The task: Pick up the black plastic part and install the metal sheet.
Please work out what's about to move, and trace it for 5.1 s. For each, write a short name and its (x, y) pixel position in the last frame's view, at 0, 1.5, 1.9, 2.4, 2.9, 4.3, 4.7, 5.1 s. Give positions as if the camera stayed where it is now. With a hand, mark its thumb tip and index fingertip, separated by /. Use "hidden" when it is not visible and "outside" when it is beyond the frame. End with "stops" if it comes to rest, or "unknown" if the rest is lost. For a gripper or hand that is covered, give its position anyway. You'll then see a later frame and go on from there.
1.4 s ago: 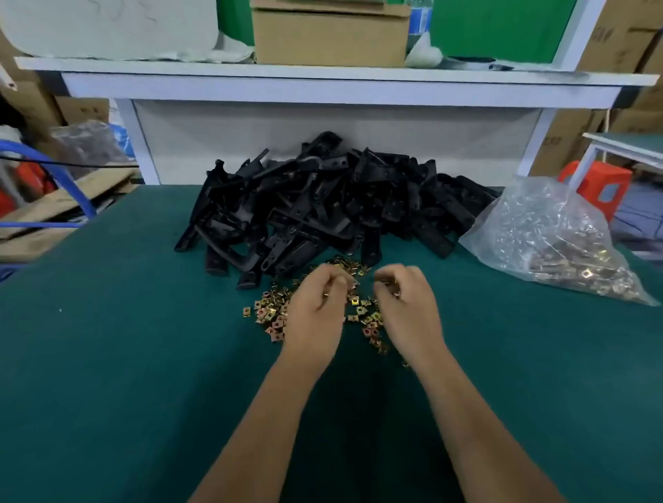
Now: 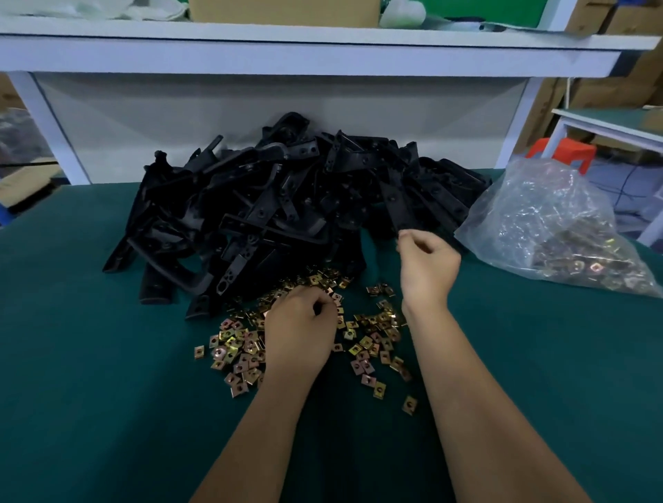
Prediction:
black plastic bracket: (395, 201) (328, 282) (252, 265) (274, 268) (254, 275) (267, 276) (287, 276) (294, 280)
brass metal clip: hidden hidden hidden hidden (338, 291) (339, 287) (345, 286) (351, 284)
left hand: (323, 299)/(334, 307) (310, 307)/(323, 295) (256, 282)/(248, 256) (302, 287)/(293, 287) (323, 293)/(284, 283) (303, 275)/(289, 282) (318, 283)/(309, 286) (322, 284)/(308, 293)
right hand: (403, 234)/(400, 228) (397, 278)/(397, 246) (372, 299)/(355, 302) (342, 316)/(339, 312) (342, 292)/(333, 284) (344, 297)/(337, 283) (346, 292)/(345, 279) (351, 288)/(351, 277)

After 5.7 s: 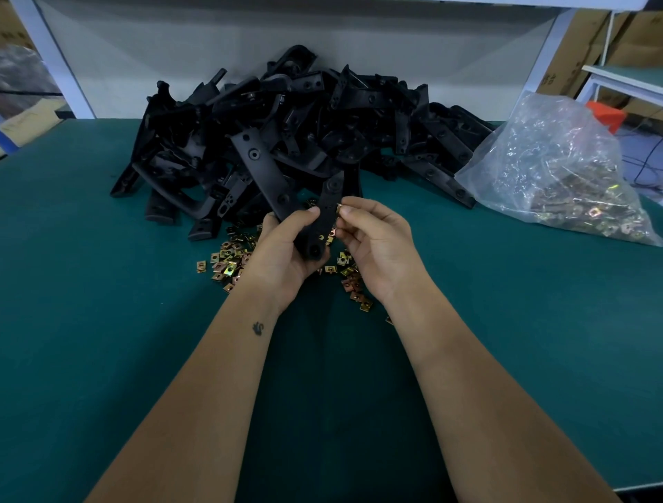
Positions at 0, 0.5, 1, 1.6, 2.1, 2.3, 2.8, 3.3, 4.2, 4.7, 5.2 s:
black plastic bracket: (288, 199) (290, 198) (289, 195) (292, 196) (292, 198) (287, 199) (295, 196) (258, 202) (258, 206) stops
brass metal clip: (340, 207) (343, 209) (340, 211) (341, 214) (335, 196) (334, 196) (320, 190) (306, 184) (299, 184) stops
left hand: (316, 209)/(301, 210) (324, 211)/(311, 204) (320, 213)/(307, 205) (329, 216)/(314, 198) (322, 204)/(322, 199) (318, 211)/(315, 206) (337, 211)/(295, 189) (304, 209)/(275, 197) (301, 204)/(280, 199) (301, 209)/(286, 202) (304, 212)/(302, 197)
right hand: (338, 213)/(340, 204) (340, 211)/(347, 199) (336, 214)/(345, 199) (340, 217)/(359, 207) (340, 199)/(342, 201) (326, 199)/(328, 214) (339, 198)/(342, 216) (345, 212)/(328, 213) (339, 220)/(335, 210) (343, 211)/(338, 204) (331, 216)/(327, 207)

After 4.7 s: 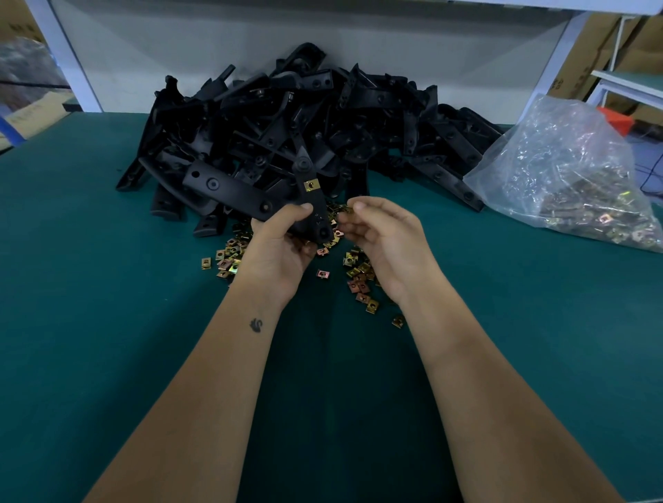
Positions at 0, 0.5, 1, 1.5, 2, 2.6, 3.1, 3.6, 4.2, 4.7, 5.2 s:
black plastic bracket: (268, 205) (268, 206) (272, 206) (276, 205) (275, 204) (282, 200) (287, 193) (291, 195) (299, 197) stops
brass metal clip: (312, 186) (309, 185) (313, 187) (318, 185) (317, 184) (328, 188) (333, 190) (337, 191) (345, 199) (343, 193) (345, 192)
brass metal clip: (349, 209) (337, 214) (337, 216) (342, 211) (336, 216) (340, 222) (333, 226) (338, 227) hidden hidden hidden
left hand: (309, 208)/(293, 200) (312, 211)/(310, 195) (314, 211)/(317, 199) (316, 211)/(306, 201) (315, 209)/(305, 198) (321, 209)/(309, 189) (317, 209)/(309, 193) (322, 210)/(315, 199) (329, 219)/(323, 201) (331, 215)/(320, 201) (333, 217)/(323, 202)
right hand: (351, 211)/(346, 204) (339, 216)/(336, 206) (339, 217)/(334, 209) (346, 212)/(341, 205) (337, 216)/(334, 210) (336, 222)/(342, 200) (329, 228)/(337, 207) (333, 226)/(340, 202) (338, 236)/(340, 210) (338, 229)/(351, 209) (337, 228)/(354, 206)

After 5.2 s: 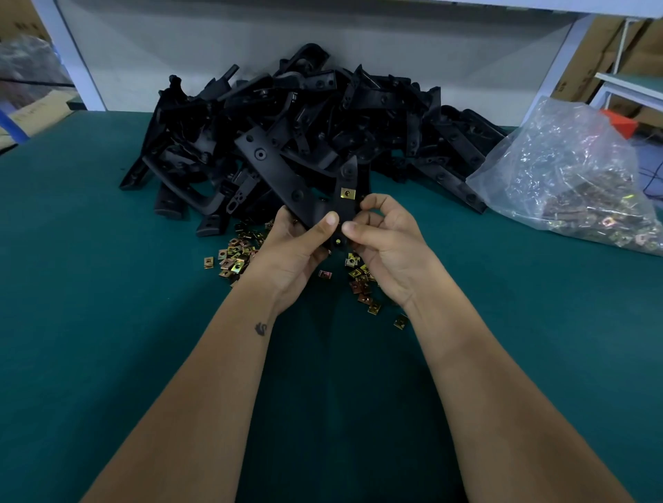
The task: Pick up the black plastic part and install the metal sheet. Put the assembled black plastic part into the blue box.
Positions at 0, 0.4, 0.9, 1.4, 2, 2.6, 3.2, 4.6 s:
black plastic bracket: (301, 197) (289, 195) (275, 205) (281, 207) (282, 208) (302, 208) (289, 203) outside
brass metal clip: (348, 193) (333, 188) (323, 178) (329, 182) (328, 178) (362, 198) (321, 157) hidden
brass metal clip: hidden hidden (341, 210) (343, 214) (344, 209) (344, 195) (344, 180) hidden
left hand: (336, 217)/(325, 202) (322, 208)/(315, 197) (321, 219)/(323, 204) (325, 220)/(328, 204) (324, 221)/(329, 206) (339, 230)/(344, 209) (303, 199)/(303, 206) outside
right hand: (340, 229)/(357, 207) (332, 219)/(342, 205) (322, 216)/(334, 219) (328, 215)/(344, 237) (330, 211)/(342, 212) (345, 201)/(349, 205) (328, 214)/(330, 210) outside

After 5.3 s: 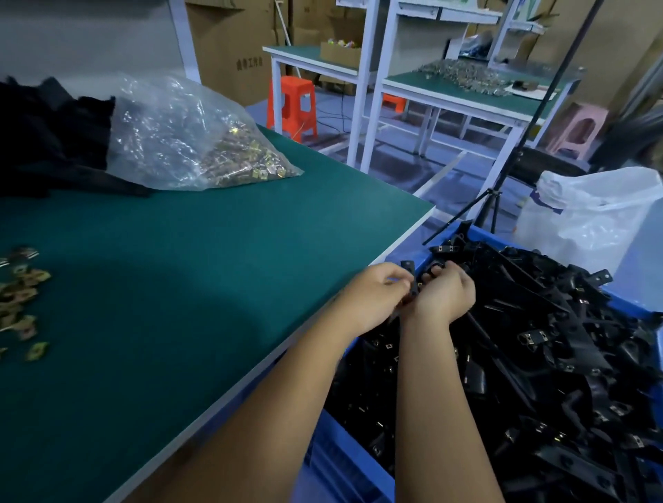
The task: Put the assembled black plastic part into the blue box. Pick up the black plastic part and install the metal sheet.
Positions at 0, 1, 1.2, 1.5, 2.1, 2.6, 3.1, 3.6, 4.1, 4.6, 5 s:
left hand: (404, 278)/(416, 281) outside outside outside outside outside outside outside outside outside outside
right hand: (439, 276)/(440, 262) outside outside outside outside outside outside outside outside outside outside

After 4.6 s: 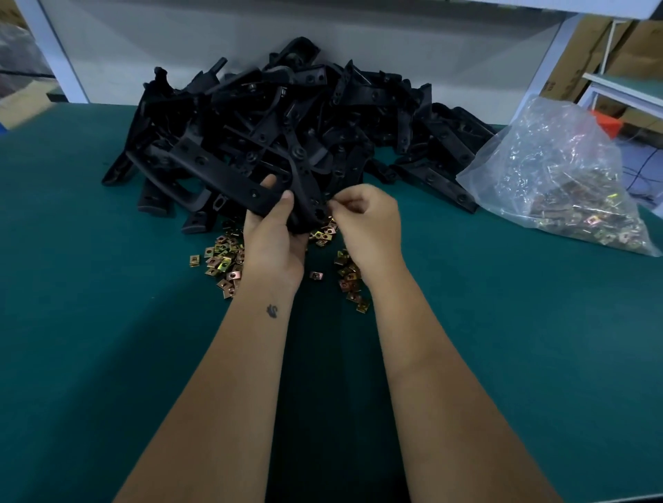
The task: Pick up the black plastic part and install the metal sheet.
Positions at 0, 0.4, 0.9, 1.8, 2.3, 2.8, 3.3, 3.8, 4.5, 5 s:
black plastic bracket: (259, 189) (280, 189) (280, 191) (288, 195) (289, 194) (291, 196) (291, 197) (251, 194) (256, 197) (256, 197)
brass metal clip: (330, 201) (350, 188) (344, 195) (348, 195) (344, 198) (344, 199) (322, 188) (300, 176) (304, 179) (304, 181)
left hand: (291, 197)/(281, 177) (309, 201)/(304, 181) (307, 204)/(304, 183) (327, 205)/(310, 182) (329, 205)/(314, 182) (331, 213)/(318, 189) (332, 208)/(319, 190) (293, 192)/(283, 183) (297, 194)/(287, 187) (297, 196)/(287, 189)
right hand: (331, 206)/(329, 202) (348, 200)/(347, 185) (344, 201)/(345, 191) (349, 201)/(350, 188) (343, 201)/(347, 187) (342, 202)/(348, 189) (337, 196)/(341, 185) (330, 237)/(318, 228) (331, 241)/(334, 236) (332, 228)/(332, 231)

